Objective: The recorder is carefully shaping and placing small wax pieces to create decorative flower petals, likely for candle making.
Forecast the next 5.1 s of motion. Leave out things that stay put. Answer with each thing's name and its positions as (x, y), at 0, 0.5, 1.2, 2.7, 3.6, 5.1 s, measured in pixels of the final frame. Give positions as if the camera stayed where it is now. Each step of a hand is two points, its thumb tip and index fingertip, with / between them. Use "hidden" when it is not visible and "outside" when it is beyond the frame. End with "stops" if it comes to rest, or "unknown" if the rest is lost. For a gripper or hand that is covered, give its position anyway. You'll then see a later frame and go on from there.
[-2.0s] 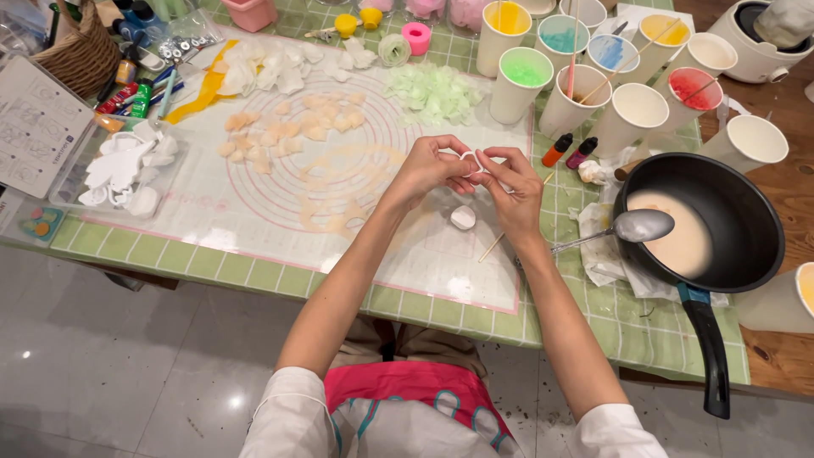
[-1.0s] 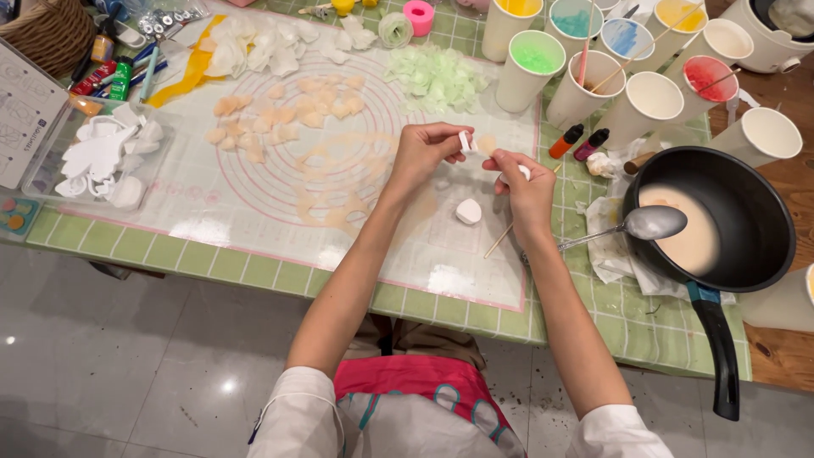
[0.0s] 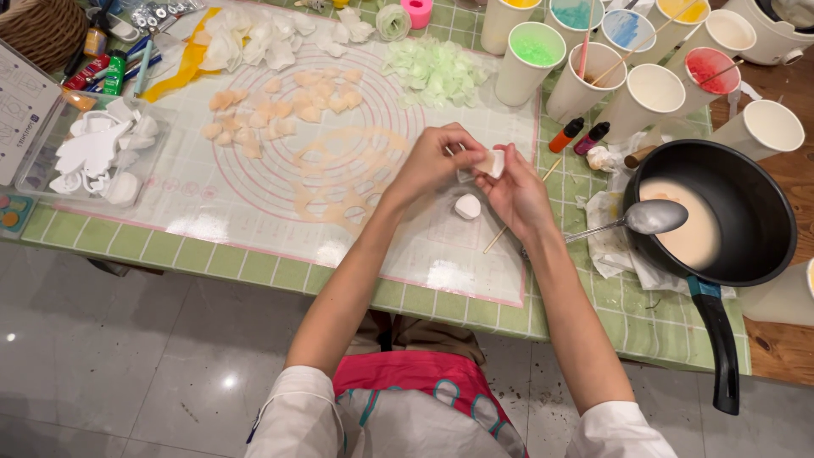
white petal mold half: (468, 206) (468, 206) (468, 206) (492, 165) (503, 145) (492, 151)
left hand: (480, 158)/(481, 156) (481, 165)/(474, 161) (486, 155)/(482, 148) (493, 165)/(486, 157) (501, 159)/(507, 126) (487, 149)/(493, 139)
right hand: (515, 146)/(496, 147) (504, 153)/(482, 152) (499, 154)/(489, 149) (510, 160)/(497, 137) (512, 155)/(503, 132) (490, 156)/(491, 136)

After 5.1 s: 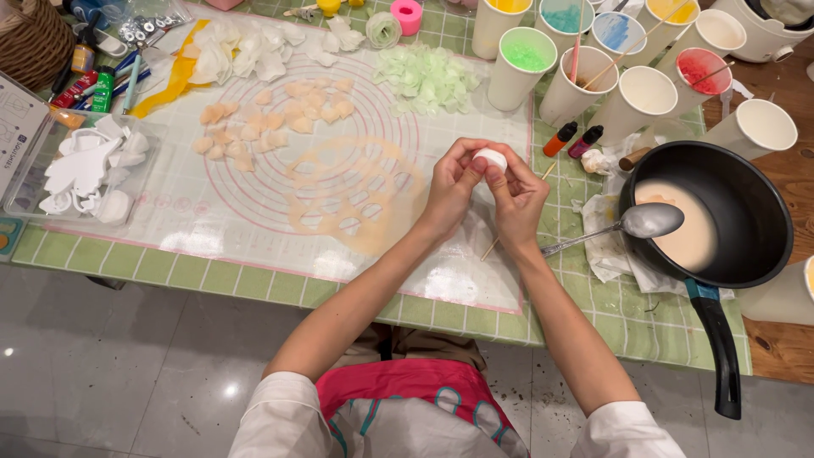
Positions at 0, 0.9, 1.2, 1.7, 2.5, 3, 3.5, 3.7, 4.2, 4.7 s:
white petal mold half: hidden hidden (498, 160) (498, 162) (520, 149) (498, 163) (513, 180) (503, 188) (508, 189) (512, 188)
white petal mold half: (490, 159) (491, 166) (494, 151) (495, 154) (476, 221) (479, 210) stops
thin peach wax petal: hidden hidden hidden hidden (518, 144) (494, 158) (471, 154) (472, 157) (476, 156) (479, 155)
left hand: (485, 156)/(491, 146) (481, 153)/(489, 154) (507, 167)/(500, 131) (499, 167)/(498, 146) (484, 216)/(484, 200) (492, 166)/(494, 143) (467, 149)/(465, 151) (468, 153)/(468, 154) (473, 152)/(469, 160) (475, 155)/(470, 158)
right hand: (488, 164)/(489, 144) (483, 170)/(485, 150) (501, 163)/(496, 138) (514, 158)/(490, 147) (541, 149)/(524, 131) (518, 156)/(498, 148) (487, 167)/(499, 169) (474, 174)/(480, 161) (482, 172)/(482, 165) (485, 167)/(491, 160)

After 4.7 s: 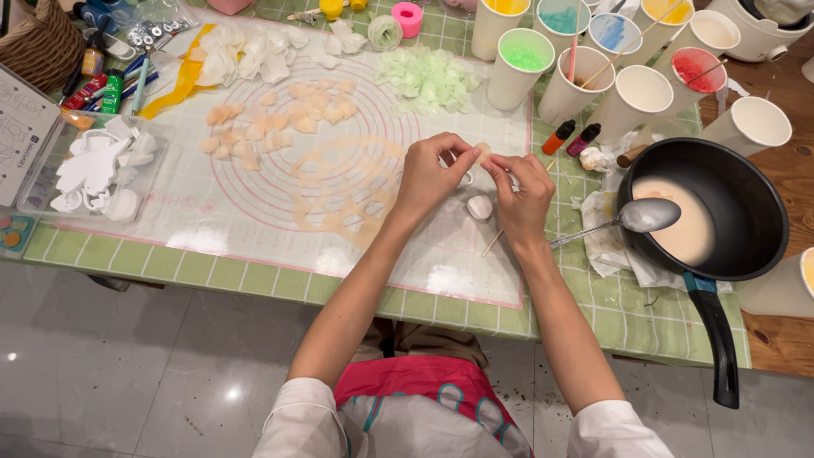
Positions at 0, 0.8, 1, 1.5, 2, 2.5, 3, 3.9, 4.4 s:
thin peach wax petal: (481, 153) (480, 155) (480, 154) (479, 154) (391, 113) (228, 119) (232, 176) stops
left hand: (477, 152)/(472, 155) (477, 153)/(476, 150) (478, 151)/(476, 149) (467, 140)/(467, 142) (384, 108)/(378, 109) (222, 118)/(213, 120) (225, 171)/(220, 171) (219, 168)/(211, 165) (456, 188)/(458, 166)
right hand: (487, 164)/(493, 157) (485, 166)/(491, 161) (485, 164)/(492, 159) (487, 165)/(494, 159) (487, 167)/(490, 159) (477, 172)/(479, 164) (475, 174)/(476, 166) (485, 166)/(484, 162) (507, 157)/(508, 141)

